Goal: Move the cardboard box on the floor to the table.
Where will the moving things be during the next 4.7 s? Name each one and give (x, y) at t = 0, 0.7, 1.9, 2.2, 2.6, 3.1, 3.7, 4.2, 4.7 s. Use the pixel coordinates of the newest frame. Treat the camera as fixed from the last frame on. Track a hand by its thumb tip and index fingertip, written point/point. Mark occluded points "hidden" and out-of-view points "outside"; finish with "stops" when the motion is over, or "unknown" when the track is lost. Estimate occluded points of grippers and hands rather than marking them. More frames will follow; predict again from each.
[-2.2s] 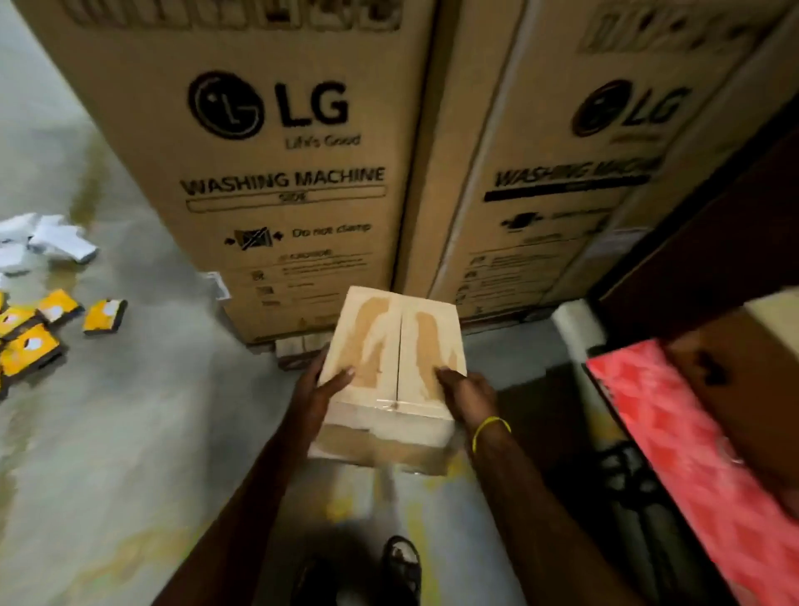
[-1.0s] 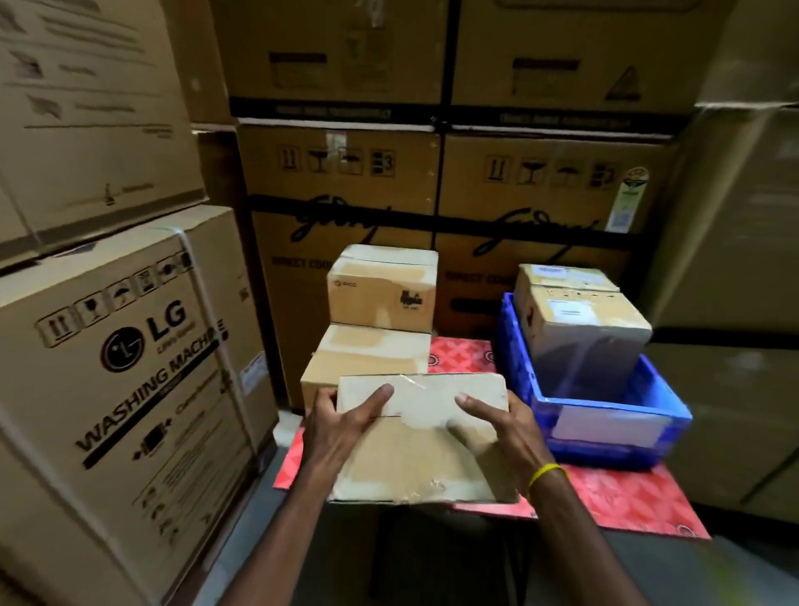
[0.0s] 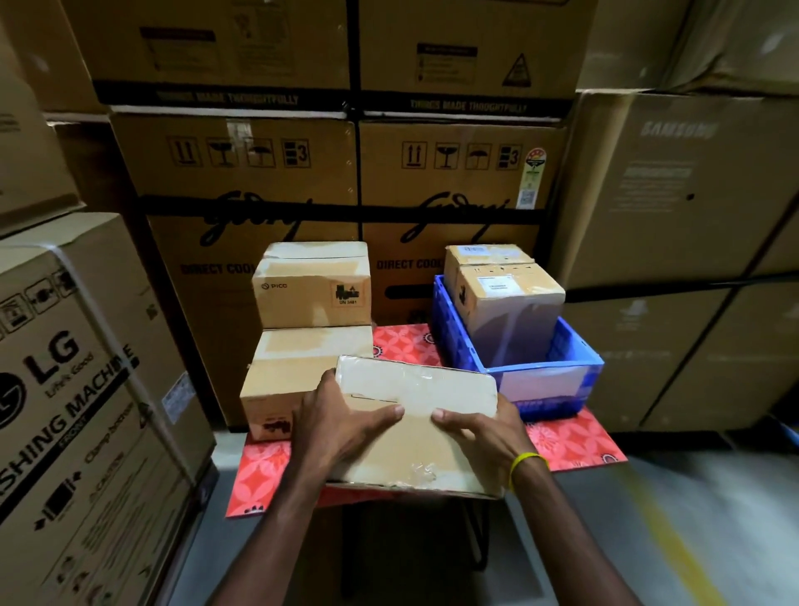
taped cardboard box: (415, 426) (415, 429) (418, 407) (401, 352) (381, 344) (411, 345) (397, 336) (388, 318) (389, 319)
left hand: (402, 407)/(347, 378) (347, 385)/(351, 387) (385, 387)/(320, 396) (377, 332)/(300, 341) (365, 328)/(277, 330) (304, 327)/(289, 317) (345, 331)/(311, 319) (381, 313)/(308, 308) (384, 312)/(301, 306)
right hand: (442, 426)/(457, 403) (438, 426)/(448, 403) (461, 378)/(474, 386) (445, 341)/(465, 341) (432, 339)/(451, 331) (469, 361)/(476, 348) (480, 325)/(497, 323) (409, 320)/(451, 284) (417, 324)/(446, 295)

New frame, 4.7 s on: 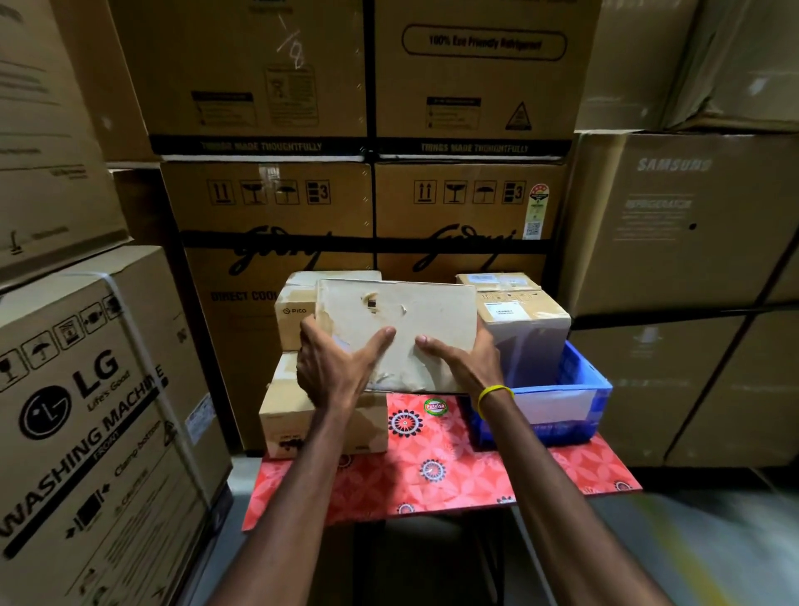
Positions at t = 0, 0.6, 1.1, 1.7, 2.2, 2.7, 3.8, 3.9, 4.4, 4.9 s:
taped cardboard box: (396, 336) (408, 307) (407, 321) (423, 344) (419, 330) (416, 312) (414, 359) (414, 359) (438, 346) (454, 354)
left hand: (392, 330)/(319, 324) (348, 324)/(327, 315) (395, 330)/(330, 328) (405, 351)/(355, 342) (357, 302)/(352, 325) (314, 288)/(350, 301) (411, 337)/(346, 325) (413, 338)/(348, 325) (410, 307)/(403, 294) (434, 314)/(393, 286)
right hand: (421, 340)/(449, 315) (467, 328)/(467, 311) (440, 358)/(458, 345) (449, 348)/(472, 356) (490, 302)/(482, 319) (512, 290)/(485, 289) (434, 345)/(472, 313) (435, 345)/(472, 315) (489, 344)/(485, 343) (507, 383)/(501, 399)

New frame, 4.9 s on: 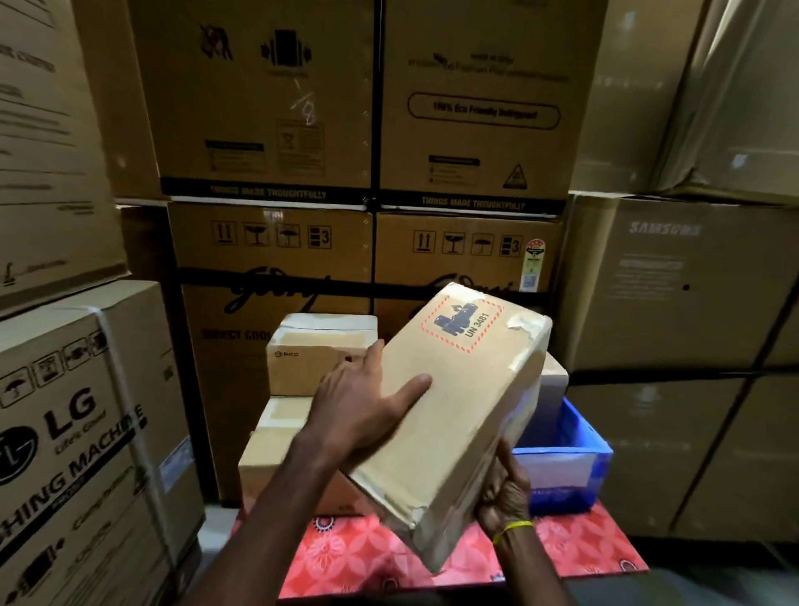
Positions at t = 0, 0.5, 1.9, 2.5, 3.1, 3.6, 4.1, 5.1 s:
taped cardboard box: (447, 419) (424, 409) (375, 408) (357, 410) (304, 418) (295, 399) (306, 392) (312, 400)
left hand: (427, 376)/(387, 342) (352, 310)/(378, 332) (266, 378)/(277, 397) (259, 369)/(272, 389) (210, 405)/(245, 412) (215, 383)/(244, 391) (231, 382)/(257, 383) (235, 392)/(258, 399)
right hand: (502, 456)/(496, 471) (448, 429)/(470, 400) (483, 400)/(457, 405) (448, 408)/(427, 412) (388, 430)/(374, 428) (368, 413)/(355, 403) (374, 410)/(367, 395) (380, 411)/(370, 411)

